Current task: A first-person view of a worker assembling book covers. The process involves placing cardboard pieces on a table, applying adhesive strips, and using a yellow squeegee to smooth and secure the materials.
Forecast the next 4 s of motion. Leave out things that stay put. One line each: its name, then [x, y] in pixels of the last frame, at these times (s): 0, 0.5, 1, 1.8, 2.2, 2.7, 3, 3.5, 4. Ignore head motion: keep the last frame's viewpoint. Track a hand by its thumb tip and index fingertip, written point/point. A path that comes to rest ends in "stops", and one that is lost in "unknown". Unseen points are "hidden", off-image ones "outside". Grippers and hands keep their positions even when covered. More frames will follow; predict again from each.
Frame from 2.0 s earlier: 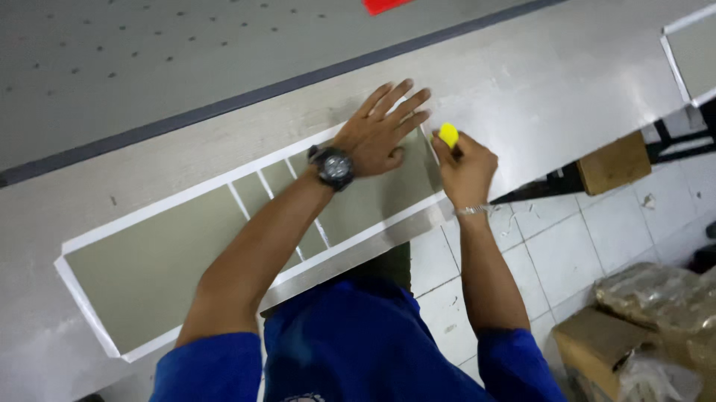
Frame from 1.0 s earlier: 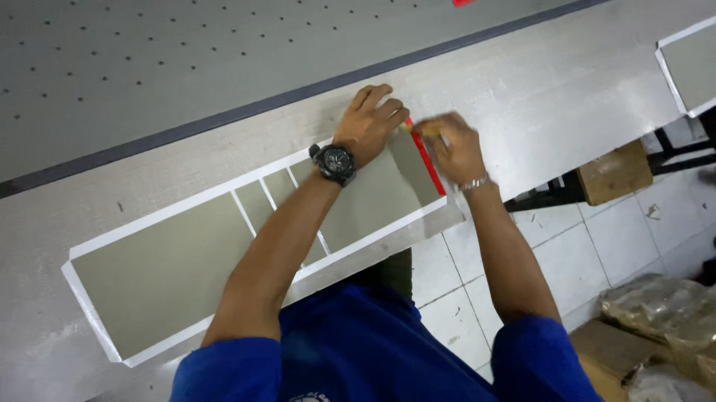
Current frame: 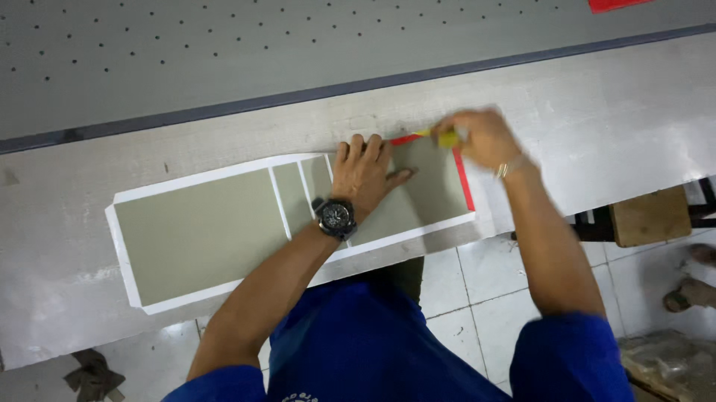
yellow plastic squeegee: [441, 136] [477, 118] [411, 166] [379, 147] [512, 114] [419, 149] [417, 155] [418, 145] [417, 151]
red book cover with grey boards: [308, 210] [307, 213] [305, 219] [364, 194] [365, 189] [372, 195] stops
left hand: [415, 176]/[387, 150] [386, 203]/[381, 156] [332, 206]/[302, 149] [362, 190]/[355, 155] [349, 176]/[350, 163] [255, 112]/[254, 97] [39, 4]/outside [37, 104]/outside [39, 266]/outside
right hand: [434, 141]/[433, 132] [474, 127]/[468, 121] [401, 169]/[397, 161] [399, 148]/[382, 147] [503, 123]/[506, 121] [417, 150]/[419, 152] [414, 151]/[416, 159] [417, 146]/[420, 156] [411, 146]/[419, 157]

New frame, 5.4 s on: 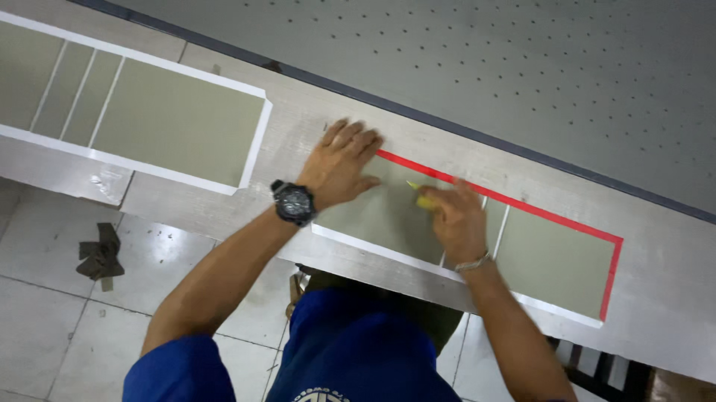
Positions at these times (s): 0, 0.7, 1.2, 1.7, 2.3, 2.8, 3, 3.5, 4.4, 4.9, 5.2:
yellow plastic squeegee: [423, 198] [403, 153] [669, 302] [688, 330] [536, 285] [619, 336] [609, 334] [633, 300] [598, 319] [487, 296] [655, 258]
red book cover with grey boards: [468, 231] [467, 228] [469, 233] [522, 160] [464, 225] [437, 238] [428, 238] stops
left hand: [383, 182]/[389, 140] [367, 172]/[375, 149] [499, 248]/[493, 183] [489, 156]/[470, 157] [505, 267]/[530, 246] [525, 269]/[538, 253] [577, 268]/[619, 263] [584, 260]/[598, 262] [601, 207]/[613, 209] [520, 233]/[512, 186] [511, 242]/[507, 205]
right hand: [432, 194]/[420, 190] [402, 161]/[416, 154] [671, 293]/[668, 307] [689, 321]/[683, 329] [540, 293]/[544, 285] [618, 333]/[622, 333] [608, 330]/[615, 331] [620, 297]/[626, 300] [597, 311]/[593, 307] [505, 307]/[503, 291] [642, 252]/[652, 251]

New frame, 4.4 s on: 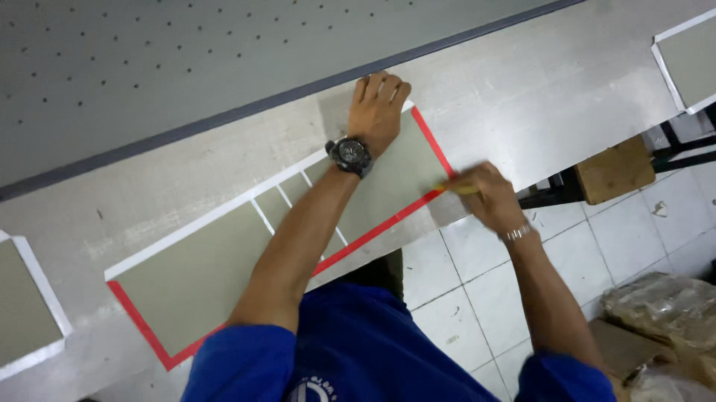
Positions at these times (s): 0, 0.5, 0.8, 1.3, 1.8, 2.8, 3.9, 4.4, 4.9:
yellow plastic squeegee: [459, 189] [364, 239] [471, 102] [415, 123] [438, 122] [348, 157] [382, 135] [227, 185] [209, 205]
red book cover with grey boards: [294, 229] [289, 226] [288, 231] [296, 202] [293, 204] [280, 208] [279, 222] [248, 235] [248, 242]
left hand: [397, 93]/[407, 88] [347, 169]/[304, 136] [351, 179]/[321, 152] [370, 160]/[355, 126] [368, 184]/[355, 146] [336, 178]/[316, 146] [272, 201]/[257, 170] [226, 232]/[192, 201] [203, 237]/[189, 212]
right hand: [455, 183]/[449, 182] [381, 239]/[377, 223] [459, 104]/[466, 97] [411, 128]/[408, 118] [436, 127]/[432, 125] [357, 160]/[352, 156] [376, 144]/[375, 140] [237, 189]/[229, 191] [222, 201]/[207, 204]

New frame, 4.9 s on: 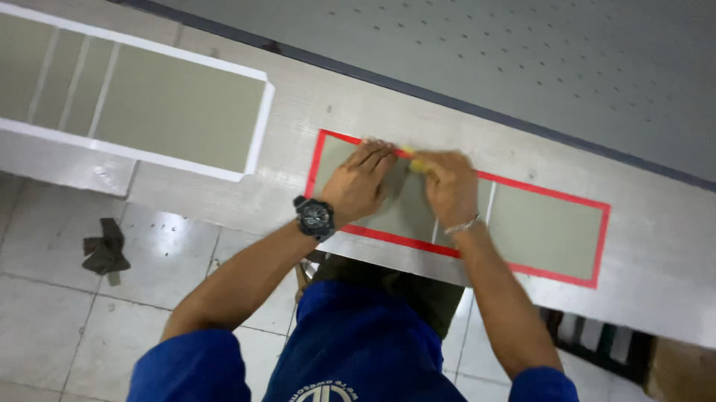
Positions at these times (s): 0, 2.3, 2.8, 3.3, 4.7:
yellow plastic squeegee: [414, 161] hidden [516, 88] [627, 274] [542, 256]
red book cover with grey boards: [453, 210] hidden outside outside outside
red book cover with grey boards: [76, 86] [77, 78] [90, 85] [412, 199] [421, 218]
left hand: [389, 180]/[397, 155] [148, 87]/[89, 67] [148, 72]/[104, 88] [453, 222]/[436, 181] [575, 220]/[569, 225]

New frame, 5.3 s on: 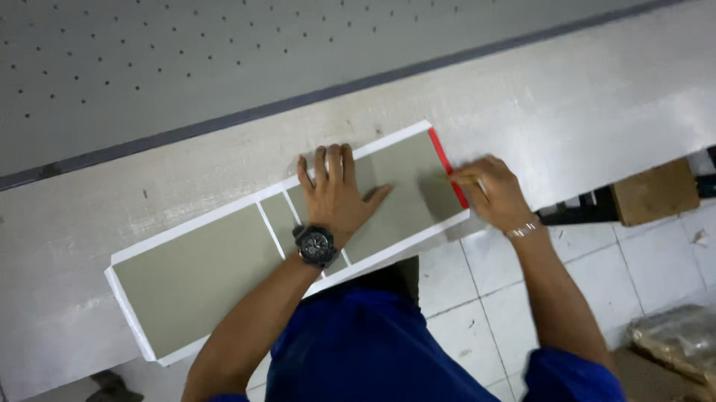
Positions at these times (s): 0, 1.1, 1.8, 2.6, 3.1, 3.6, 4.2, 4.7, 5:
yellow plastic squeegee: [461, 180] [460, 168] [382, 161] [389, 152] [423, 192] [340, 183] [377, 119] [414, 123] [284, 165]
red book cover with grey boards: [293, 234] [298, 218] [297, 218] [348, 197] [344, 212] [346, 208] [378, 181] [385, 176] [377, 183]
left hand: [390, 195]/[347, 151] [385, 210]/[371, 164] [367, 196]/[360, 173] [356, 180]/[333, 158] [342, 209]/[334, 172] [335, 200]/[333, 175] [325, 188]/[296, 151] [329, 202]/[302, 158] [280, 204]/[271, 158]
right hand: [461, 182]/[456, 182] [452, 176]/[443, 169] [402, 166]/[400, 155] [400, 154]/[384, 150] [423, 190]/[413, 187] [354, 192]/[343, 181] [378, 128]/[377, 123] [404, 136]/[404, 135] [298, 171]/[295, 165]

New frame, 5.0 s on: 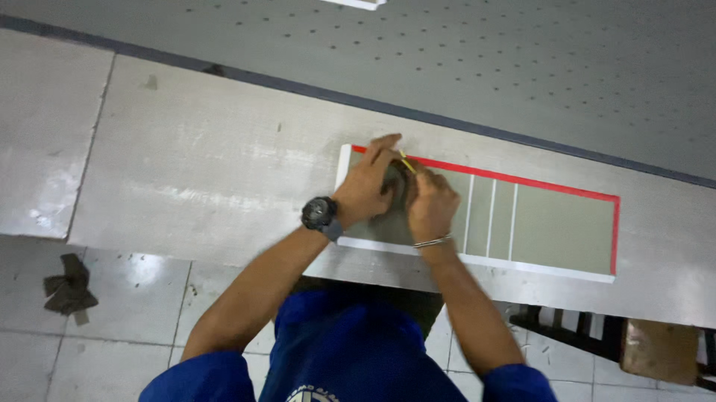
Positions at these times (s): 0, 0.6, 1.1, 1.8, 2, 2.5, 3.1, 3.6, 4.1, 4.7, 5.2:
yellow plastic squeegee: [406, 162] [367, 190] [396, 145] [646, 289] [632, 280] [578, 251] [581, 267] [561, 254] [528, 224] [545, 182] [582, 234]
red book cover with grey boards: [481, 216] [484, 215] [486, 215] [471, 232] [462, 183] [381, 205] [380, 215] [383, 209] [381, 211] [379, 212] [380, 218]
left hand: [386, 192]/[403, 151] [371, 227]/[370, 203] [374, 219]/[374, 204] [482, 224]/[469, 182] [433, 165]/[425, 167] [410, 294]/[418, 289] [518, 207]/[555, 188] [518, 205]/[540, 199] [529, 186]/[527, 197] [521, 143]/[526, 145] [483, 211]/[467, 157]
right hand: [416, 172]/[414, 166] [378, 185]/[366, 182] [402, 160]/[407, 153] [650, 283]/[649, 291] [599, 304]/[627, 289] [573, 263]/[576, 260] [579, 262]/[573, 260] [558, 253]/[557, 255] [531, 230]/[535, 235] [540, 182]/[538, 178] [577, 234]/[580, 231]

